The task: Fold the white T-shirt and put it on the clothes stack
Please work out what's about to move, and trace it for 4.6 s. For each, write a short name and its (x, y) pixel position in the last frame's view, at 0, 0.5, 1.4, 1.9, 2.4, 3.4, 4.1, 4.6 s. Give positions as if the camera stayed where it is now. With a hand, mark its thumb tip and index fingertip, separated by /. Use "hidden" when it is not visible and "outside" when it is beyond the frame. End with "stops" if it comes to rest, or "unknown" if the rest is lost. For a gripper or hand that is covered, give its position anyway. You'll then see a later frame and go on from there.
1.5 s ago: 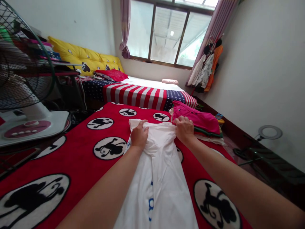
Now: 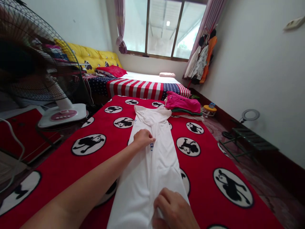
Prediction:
white T-shirt: (151, 165) (151, 165) (152, 164) (152, 155) (152, 147) (153, 153) stops
left hand: (154, 140)/(152, 140) (144, 139)/(144, 140) (124, 193)/(138, 200) unknown
right hand: (159, 219)/(156, 210) (165, 215)/(163, 225) (184, 198)/(177, 199) unknown

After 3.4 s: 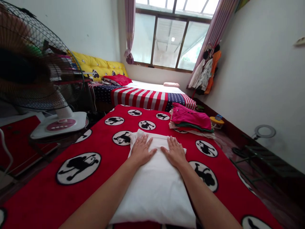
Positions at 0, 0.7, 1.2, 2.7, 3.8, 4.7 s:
white T-shirt: (155, 177) (155, 176) (155, 176) (155, 177) (156, 176) (154, 166)

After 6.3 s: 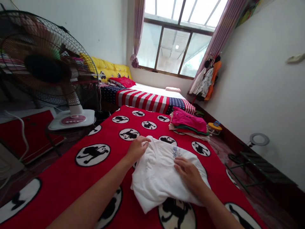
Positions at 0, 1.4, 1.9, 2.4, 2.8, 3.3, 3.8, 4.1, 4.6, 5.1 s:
left hand: (148, 142)/(149, 140) (145, 141)/(148, 138) (155, 145)/(158, 139) (159, 152)/(157, 141) (203, 215)/(200, 191) (198, 209)/(202, 205) (166, 175)/(166, 158) stops
right hand: (177, 162)/(174, 160) (162, 141)/(162, 141) (158, 143)/(157, 136) (208, 167)/(207, 164) (195, 154)/(197, 158) (195, 150)/(195, 149) (186, 181)/(190, 165) (190, 174)/(195, 161) (183, 153)/(189, 145) (160, 157)/(164, 144)

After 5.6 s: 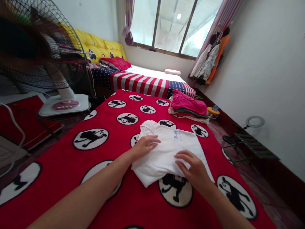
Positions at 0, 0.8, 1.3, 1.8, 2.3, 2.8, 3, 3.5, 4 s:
white T-shirt: (167, 151) (171, 152) (173, 151) (174, 150) (173, 151) (173, 151) (173, 151) (173, 153) (170, 153)
left hand: (158, 145)/(161, 142) (147, 180)/(149, 169) (151, 167)/(150, 171) (148, 169)/(151, 171) (146, 178)/(147, 174) (140, 178)/(143, 166) (138, 176)/(138, 167) (138, 170)/(134, 174) (164, 159)/(165, 145)
right hand: (179, 159)/(176, 156) (174, 167)/(171, 166) (174, 167)/(171, 166) (169, 168)/(167, 170) (171, 171)/(170, 174) (171, 172)/(169, 171) (159, 176)/(158, 173) (155, 177)/(154, 179) (177, 160)/(178, 146)

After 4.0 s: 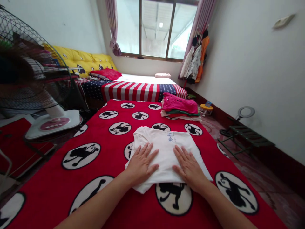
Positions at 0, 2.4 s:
white T-shirt: (164, 158) (179, 102)
left hand: (159, 164)/(159, 150) (142, 148)/(144, 141)
right hand: (173, 163)/(174, 149) (186, 118)/(186, 115)

